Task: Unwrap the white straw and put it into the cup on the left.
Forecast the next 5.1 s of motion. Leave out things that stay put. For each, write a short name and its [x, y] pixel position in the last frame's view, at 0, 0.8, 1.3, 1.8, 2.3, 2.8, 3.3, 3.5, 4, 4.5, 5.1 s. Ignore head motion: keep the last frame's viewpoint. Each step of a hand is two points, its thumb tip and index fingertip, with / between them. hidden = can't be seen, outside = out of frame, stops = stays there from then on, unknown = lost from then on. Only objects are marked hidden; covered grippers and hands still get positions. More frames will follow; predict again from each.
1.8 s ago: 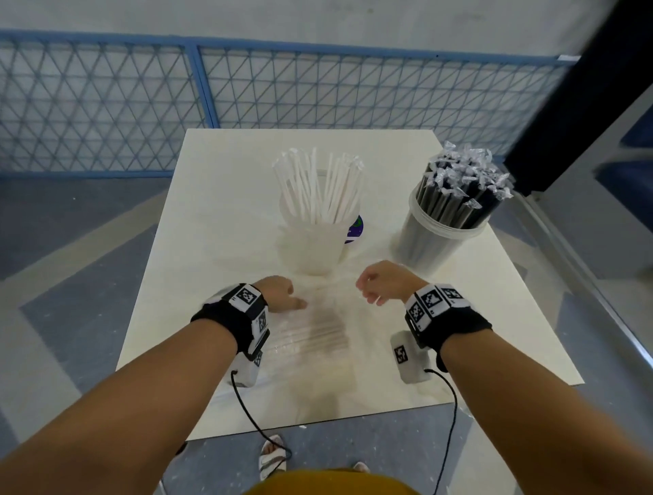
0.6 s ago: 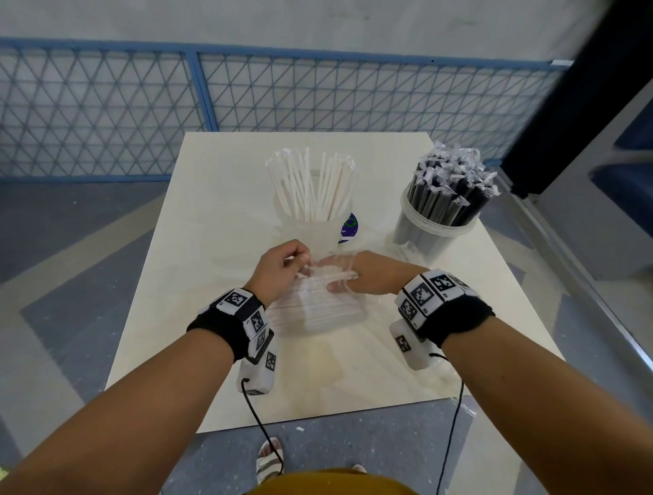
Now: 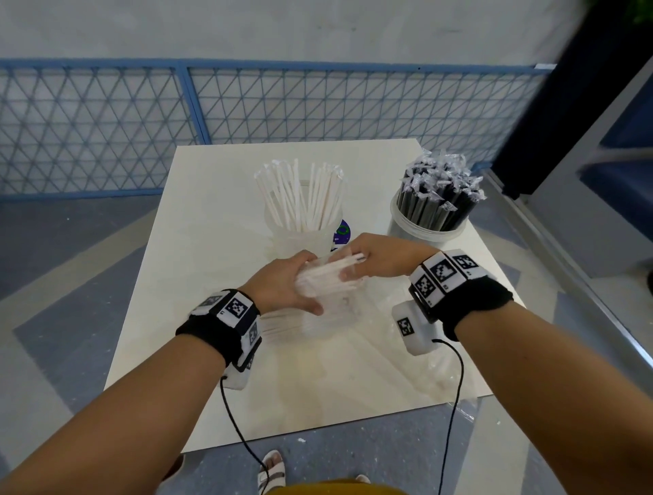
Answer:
clear plastic bag of straws: [306, 311] [308, 297] [311, 297] [299, 300] [295, 316] [284, 318] stops
bunch of white wrapped straws: [326, 276] [335, 241] [361, 222] [384, 202] [430, 181] [422, 173] [419, 146] [427, 146] [340, 162] [312, 202] hidden
left hand: [323, 310]/[317, 273] [324, 283]/[316, 266] [332, 286]/[326, 262] [308, 295]/[284, 275] [291, 313]/[281, 304] [270, 216]/[272, 226] [280, 219]/[272, 228] [279, 219]/[270, 225] [283, 220]/[273, 227] [281, 219]/[274, 226] [284, 293]/[278, 291]
right hand: [339, 277]/[326, 272] [344, 232]/[346, 215] [358, 204]/[355, 204] [400, 150]/[397, 163] [431, 135]/[427, 146] [440, 120]/[431, 129] [444, 97]/[438, 106] [457, 101]/[449, 109] [321, 147]/[320, 158] [303, 181]/[297, 176] [347, 250]/[338, 254]

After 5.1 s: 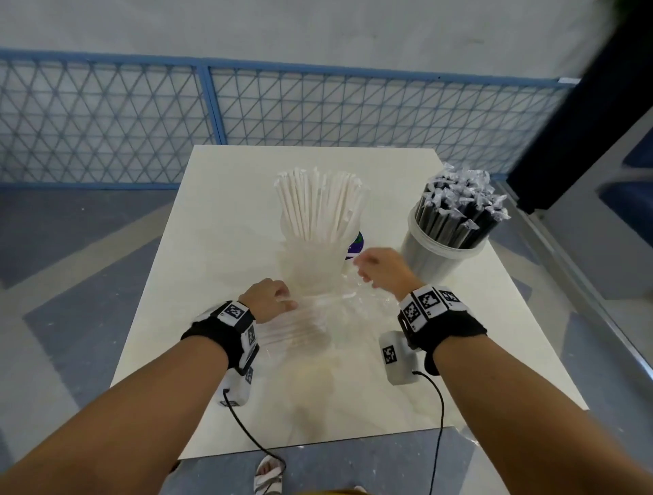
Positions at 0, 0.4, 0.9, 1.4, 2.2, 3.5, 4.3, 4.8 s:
clear plastic bag of straws: [294, 329] [293, 323] [296, 312] [302, 314] [296, 319] [295, 342] [286, 347] [286, 347]
bunch of white wrapped straws: hidden hidden [306, 290] [317, 280] [326, 245] [420, 190] [359, 199] [341, 205]
left hand: [295, 302]/[288, 299] [308, 295]/[298, 295] [308, 274]/[301, 280] [298, 265]/[294, 271] [314, 294]/[313, 276] [302, 320]/[299, 310] [294, 228]/[287, 228] [295, 229]/[286, 228]
right hand: [361, 262]/[352, 265] [338, 293]/[326, 284] [313, 289]/[312, 281] [329, 272]/[327, 269] [366, 243]/[377, 231] [406, 166]/[408, 174] [330, 205]/[364, 197] [349, 159]/[355, 140]

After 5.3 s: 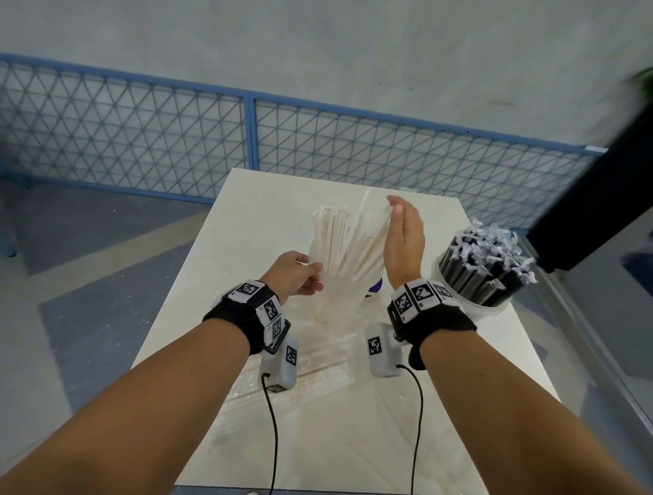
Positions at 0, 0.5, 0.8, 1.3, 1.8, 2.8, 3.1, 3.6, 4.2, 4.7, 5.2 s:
clear plastic bag of straws: [304, 380] [304, 380] [300, 376] [318, 366] [325, 362] [331, 367] [330, 366] [329, 364] [315, 367] [316, 373] [321, 365]
bunch of white wrapped straws: hidden hidden hidden hidden hidden [331, 335] [335, 329] [368, 306] [368, 294] [384, 293] [410, 282]
left hand: [321, 263]/[312, 260] [316, 276]/[307, 283] [310, 349]/[301, 345] [316, 328]/[313, 333] [316, 302]/[315, 313] [327, 306]/[326, 315] [324, 307]/[322, 316] [331, 354]/[334, 328] [325, 347]/[329, 324] [329, 358]/[332, 323] [309, 348]/[323, 342]
right hand: [399, 207]/[390, 195] [428, 231]/[421, 229] [379, 318]/[366, 318] [345, 352]/[355, 333] [349, 343]/[352, 328] [338, 339]/[334, 318] [360, 316]/[359, 313] [408, 282]/[409, 285] [393, 273]/[402, 268] [383, 276]/[383, 273] [385, 279]/[389, 274]

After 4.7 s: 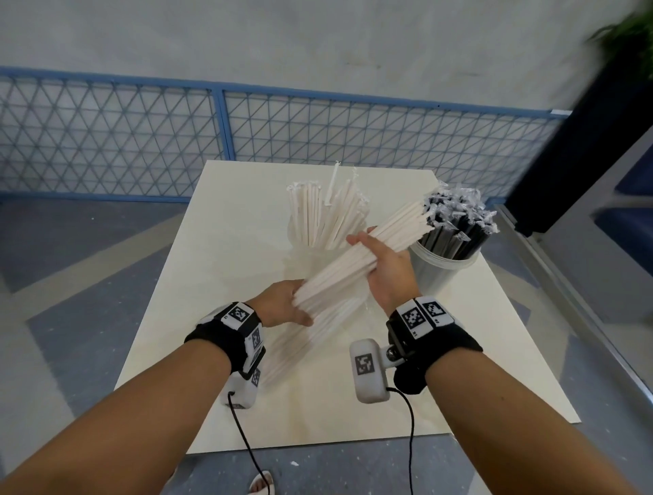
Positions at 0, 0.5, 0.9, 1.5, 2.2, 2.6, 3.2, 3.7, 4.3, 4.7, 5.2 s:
clear plastic bag of straws: [301, 332] [306, 326] [298, 335] [282, 337] [282, 337] [282, 337] [282, 337] [292, 332] [307, 311] [313, 299] [315, 301]
bunch of white wrapped straws: [360, 257] [383, 244] [425, 196] [387, 184] [342, 203] [332, 198] hidden hidden hidden hidden hidden
left hand: [315, 323]/[317, 292] [296, 318]/[308, 309] [295, 320]/[292, 299] [298, 231]/[287, 235] [300, 232]/[299, 229] [299, 232]/[297, 230] [288, 226]/[289, 232] [314, 306]/[302, 308] [313, 281]/[307, 285] [307, 263]/[303, 268] [328, 303]/[324, 269]
right hand: [356, 239]/[358, 238] [358, 242]/[361, 236] [401, 186]/[414, 182] [358, 176]/[375, 175] [315, 191]/[357, 166] [317, 194]/[329, 182] [391, 185]/[389, 182] [368, 303]/[354, 303] [331, 313]/[327, 285] [330, 295]/[321, 278] [335, 263]/[328, 260]

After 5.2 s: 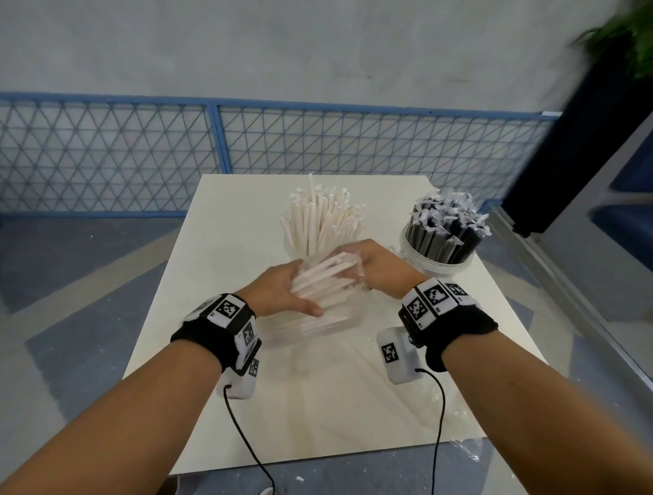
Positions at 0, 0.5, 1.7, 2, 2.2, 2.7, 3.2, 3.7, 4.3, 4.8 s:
clear plastic bag of straws: [309, 311] [313, 312] [308, 338] [284, 336] stops
bunch of white wrapped straws: [321, 278] [330, 276] [400, 221] [395, 193] [376, 187] [336, 212] [332, 231] hidden hidden hidden
left hand: [323, 313]/[319, 278] [334, 308]/[329, 285] [301, 340]/[291, 306] [296, 234]/[277, 232] [297, 246]/[288, 234] [300, 247]/[294, 229] [303, 245]/[286, 228] [317, 250]/[307, 217] [323, 235]/[302, 181] [309, 251]/[269, 202]
right hand: [329, 272]/[321, 269] [330, 246]/[338, 250] [402, 175]/[405, 179] [419, 157]/[416, 160] [383, 154]/[380, 158] [316, 194]/[318, 202] [324, 209]/[369, 166] [312, 239]/[341, 200] [315, 226]/[337, 181] [359, 204]/[369, 191]

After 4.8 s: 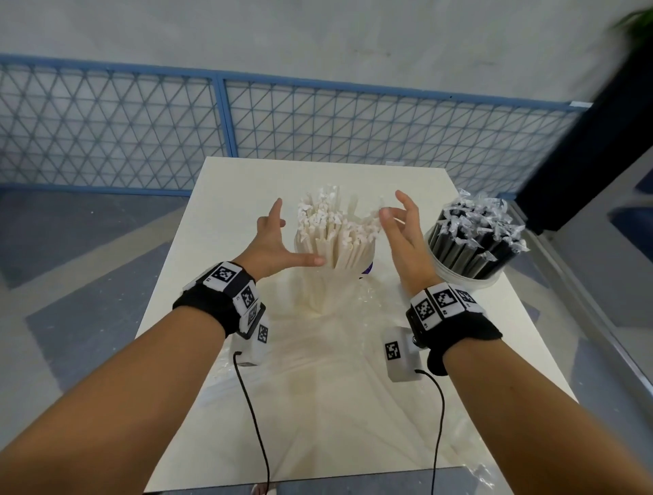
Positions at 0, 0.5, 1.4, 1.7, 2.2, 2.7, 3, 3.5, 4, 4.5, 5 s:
clear plastic bag of straws: [284, 362] [301, 356] [326, 332] [331, 333] [319, 335] [325, 345] [323, 344] [312, 343] [299, 355] stops
bunch of white wrapped straws: hidden hidden hidden hidden [346, 310] [362, 288] [376, 274] [427, 244] [451, 199] [379, 214] [347, 230]
left hand: [322, 258]/[280, 200] [320, 336]/[310, 327] [329, 279]/[326, 291] [332, 283]/[329, 295] [328, 350]/[328, 302] [334, 343]/[335, 314] [330, 336]/[333, 320] [297, 355]/[301, 324] [322, 258]/[289, 222] [314, 260]/[302, 238] [314, 260]/[303, 237]
right hand: [383, 210]/[393, 194] [364, 322]/[357, 327] [333, 337]/[318, 302] [336, 346]/[327, 315] [366, 297]/[354, 293] [380, 255]/[398, 254] [379, 245]/[384, 236] [417, 212]/[424, 215] [446, 160]/[455, 163] [356, 206]/[362, 202] [342, 207]/[370, 169]

